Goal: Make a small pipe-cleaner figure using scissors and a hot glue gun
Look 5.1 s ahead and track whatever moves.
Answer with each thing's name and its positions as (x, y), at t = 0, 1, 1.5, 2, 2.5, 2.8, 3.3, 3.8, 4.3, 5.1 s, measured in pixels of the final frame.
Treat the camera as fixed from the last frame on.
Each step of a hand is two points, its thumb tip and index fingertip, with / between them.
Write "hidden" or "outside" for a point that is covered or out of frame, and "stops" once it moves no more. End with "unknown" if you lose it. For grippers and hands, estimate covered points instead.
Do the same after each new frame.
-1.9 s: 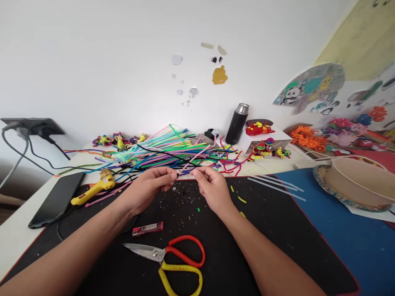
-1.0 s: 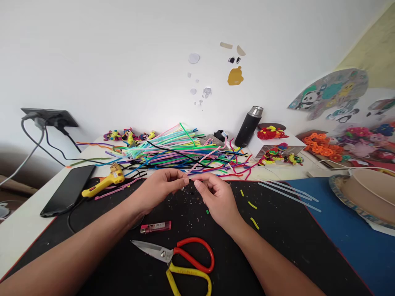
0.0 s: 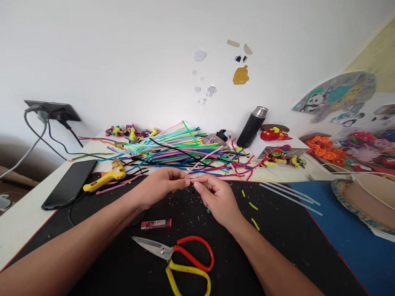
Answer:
tiny black bead: hidden (193, 181) (193, 181) (192, 184) (191, 187) (189, 191) hidden hidden hidden (199, 179)
left hand: (196, 182)/(188, 188) (198, 183)/(191, 191) (195, 184)/(188, 190) (195, 185)/(188, 191) (194, 189)/(188, 193) (192, 194)/(188, 197) (192, 190)/(187, 193) (192, 189)/(185, 193) (194, 187)/(186, 191) (191, 186)/(189, 188)
right hand: (195, 182)/(191, 184) (195, 184)/(197, 187) (197, 178)/(198, 184) (194, 181)/(195, 187) (191, 184)/(195, 191) (189, 189)/(194, 196) (190, 185)/(193, 195) (190, 186)/(193, 190) (192, 185)/(196, 190) (200, 178)/(203, 181)

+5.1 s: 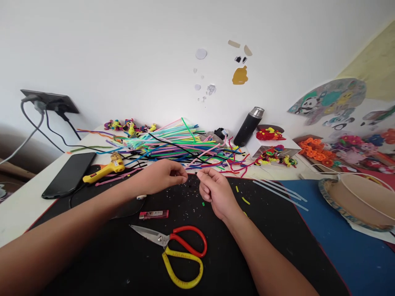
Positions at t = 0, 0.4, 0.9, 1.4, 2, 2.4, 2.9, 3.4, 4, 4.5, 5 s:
right hand: (197, 172)/(199, 176) (198, 172)/(201, 176) (198, 173)/(199, 177) (197, 174)/(198, 178) (196, 174)/(198, 178) (198, 172)/(201, 177) (195, 173)/(198, 178) (192, 175)/(196, 180) (183, 182)/(188, 188) stops

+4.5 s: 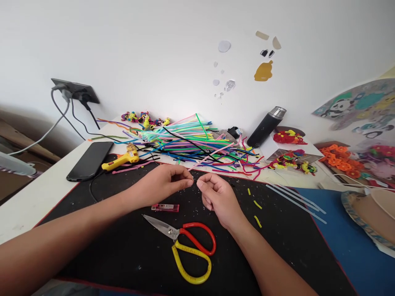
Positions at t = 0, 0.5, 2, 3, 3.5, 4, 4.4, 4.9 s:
yellow hot glue gun: (125, 159) (125, 159) (126, 156) (117, 145) (147, 163) (194, 163) (185, 162) (183, 171)
left hand: (194, 182)/(191, 187) (197, 183)/(191, 187) (118, 152)/(119, 156) (92, 142)/(100, 153) (98, 200)/(103, 211) (136, 184)/(138, 187) (146, 198)/(152, 200) (132, 194)/(140, 194)
right hand: (197, 180)/(200, 186) (196, 181)/(198, 186) (104, 176)/(114, 181) (101, 146)/(113, 163) (125, 181)/(133, 186) (184, 179)/(180, 183) (176, 175)/(177, 182) (175, 187)/(172, 186)

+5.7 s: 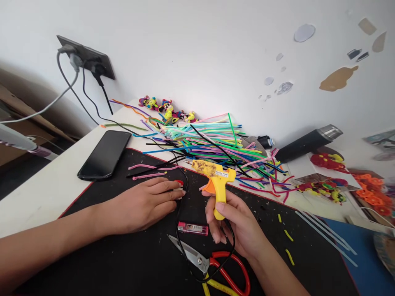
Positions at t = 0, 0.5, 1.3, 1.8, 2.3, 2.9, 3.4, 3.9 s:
yellow hot glue gun: (217, 179) (216, 185) (231, 189) (219, 199) (225, 196) (222, 200) (212, 205) (209, 203)
left hand: (173, 207)/(175, 208) (168, 215)/(171, 214) (168, 213)/(174, 213) (169, 213)/(174, 213) (168, 216)/(174, 216) stops
right hand: (214, 203)/(204, 197) (212, 208)/(202, 204) (230, 216)/(213, 209) (219, 226)/(198, 208) (221, 214)/(206, 205) (216, 205)/(205, 212) (206, 212)/(207, 232) (202, 211)/(211, 236)

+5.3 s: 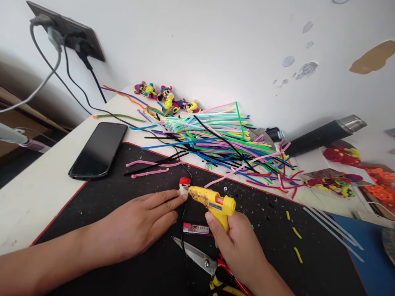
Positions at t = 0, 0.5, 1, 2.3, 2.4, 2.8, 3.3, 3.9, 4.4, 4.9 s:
yellow hot glue gun: (215, 205) (216, 206) (225, 211) (207, 191) stops
small beige pipe-cleaner figure with red hat: (185, 187) (184, 187) (184, 186) (183, 189) (183, 189) (183, 189) (183, 189) (183, 189) (185, 189) (186, 199)
tiny black bead: hidden hidden hidden hidden hidden hidden (185, 218) hidden hidden (186, 205)
left hand: (170, 221)/(176, 219) (169, 220)/(176, 219) (170, 219)/(175, 218) (175, 202)/(165, 208) (178, 205)/(167, 209) (190, 216)/(177, 223) (187, 217)/(176, 224) (175, 196)/(183, 170) (181, 195)/(187, 181) (182, 203)/(188, 191)
right hand: (207, 212)/(219, 237) (207, 213)/(221, 238) (213, 216)/(212, 230) (236, 202)/(230, 198) (236, 203)/(229, 204) (197, 216)/(194, 220) (187, 221)/(185, 223) (192, 216)/(190, 220) (194, 208)/(194, 212) (189, 206)/(188, 210)

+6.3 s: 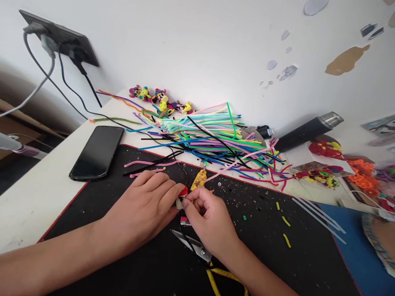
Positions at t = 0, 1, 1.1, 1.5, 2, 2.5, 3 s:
right hand: (184, 203)/(185, 208) (184, 204)/(187, 210) (184, 203)/(187, 210) (192, 200)/(188, 206) (189, 205)/(179, 197) (192, 204)/(182, 197) (190, 206)/(180, 200)

